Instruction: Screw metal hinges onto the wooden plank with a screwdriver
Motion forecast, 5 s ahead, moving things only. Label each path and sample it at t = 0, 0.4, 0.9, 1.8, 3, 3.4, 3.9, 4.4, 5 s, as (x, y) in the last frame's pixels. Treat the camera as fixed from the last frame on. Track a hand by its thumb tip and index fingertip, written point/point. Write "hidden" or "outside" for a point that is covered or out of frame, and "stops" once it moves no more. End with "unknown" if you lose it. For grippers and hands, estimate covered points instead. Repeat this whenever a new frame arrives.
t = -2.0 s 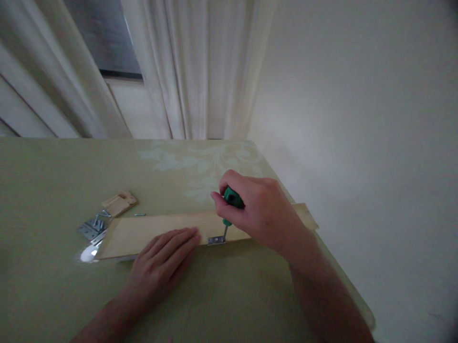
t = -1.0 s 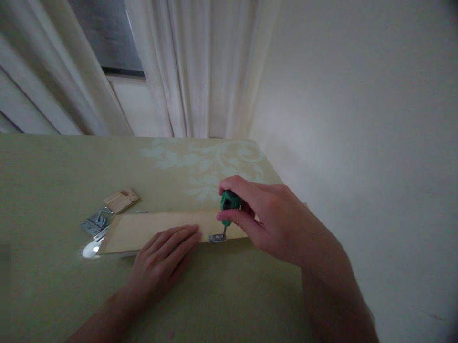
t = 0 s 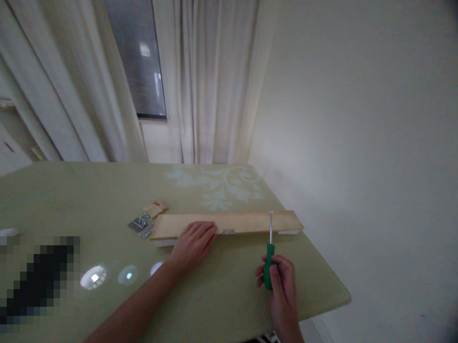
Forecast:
green-handled screwdriver: (270, 255) (267, 268) (262, 235) (266, 235) (266, 234) (268, 238) (272, 227) (266, 238) (266, 230)
right hand: (273, 268)/(270, 262) (276, 296)/(266, 271) (272, 225)/(264, 232) (278, 227)/(268, 233) (280, 225)/(268, 231) (282, 225)/(271, 235) (288, 222)/(273, 225) (280, 225)/(269, 234) (282, 224)/(268, 227)

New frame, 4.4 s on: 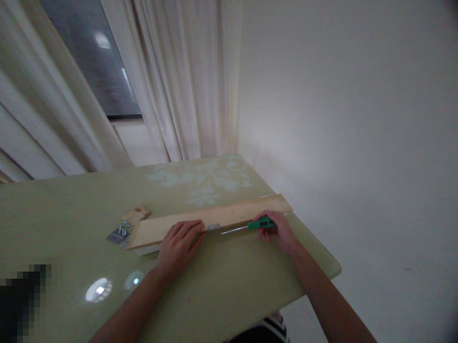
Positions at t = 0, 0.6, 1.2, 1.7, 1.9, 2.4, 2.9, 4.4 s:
green-handled screwdriver: (253, 226) (252, 218) (252, 229) (256, 224) (258, 217) (267, 220) (214, 205) (228, 206)
left hand: (202, 234)/(204, 226) (202, 234)/(205, 227) (201, 234)/(204, 227) (209, 234)/(211, 234) (211, 229)/(212, 226) (208, 232)/(211, 228) (203, 230)/(205, 213) (215, 238)/(211, 217)
right hand: (266, 210)/(256, 221) (267, 209)/(254, 214) (262, 212)/(254, 225) (272, 208)/(260, 220) (274, 206)/(261, 213) (263, 205)/(258, 218) (203, 189)/(209, 212) (235, 191)/(232, 182)

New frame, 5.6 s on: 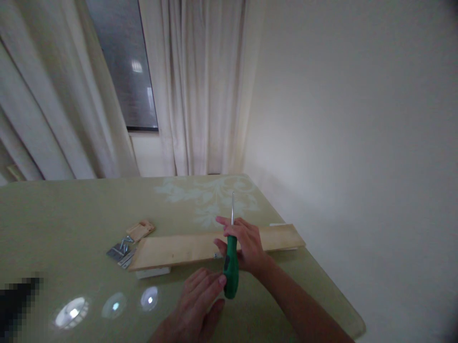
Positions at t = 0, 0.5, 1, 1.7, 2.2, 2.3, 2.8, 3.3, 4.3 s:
green-handled screwdriver: (232, 253) (227, 206) (236, 214) (230, 216) (228, 218) (227, 218) (222, 219) stops
left hand: (215, 302)/(224, 279) (214, 261)/(219, 255) (214, 262)/(219, 254) (216, 260)/(218, 254) (212, 264)/(217, 260) stops
right hand: (219, 243)/(219, 237) (210, 214)/(228, 209) (216, 226)/(230, 213) (219, 217)/(221, 197) (217, 221)/(223, 208) (216, 221)/(221, 208) (212, 224)/(216, 210) stops

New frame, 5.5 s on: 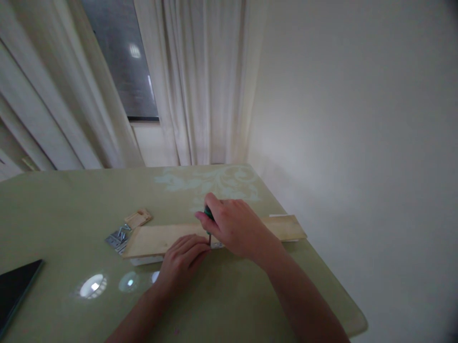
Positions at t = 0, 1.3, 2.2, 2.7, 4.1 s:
green-handled screwdriver: (210, 218) (203, 229) (205, 224) (212, 225) (218, 229)
right hand: (198, 216)/(207, 212) (196, 230)/(205, 225) (201, 224)/(200, 220) (216, 231)/(204, 223) (210, 232)/(221, 222)

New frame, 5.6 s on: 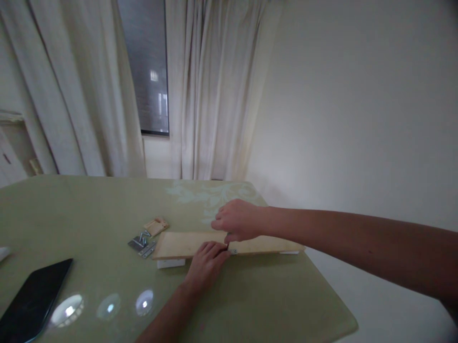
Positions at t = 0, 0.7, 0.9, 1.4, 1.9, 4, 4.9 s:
green-handled screwdriver: (230, 235) (230, 233) (231, 233) (236, 218) (229, 223) (239, 224) (239, 228)
right hand: (225, 240)/(221, 231) (209, 220)/(216, 213) (210, 217)/(218, 215) (221, 215)/(220, 214) (220, 223)/(218, 219) (230, 224)/(235, 219) (234, 216)/(235, 216)

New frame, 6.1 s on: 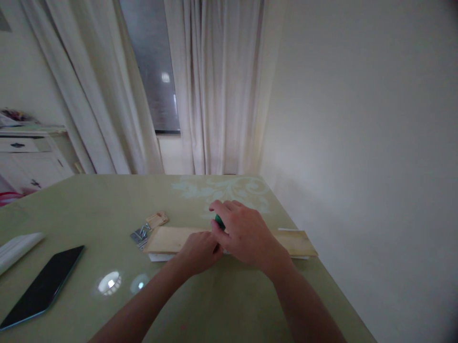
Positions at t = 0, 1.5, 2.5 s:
right hand: (214, 219)/(214, 213) (213, 218)/(220, 213) (207, 227)/(209, 217)

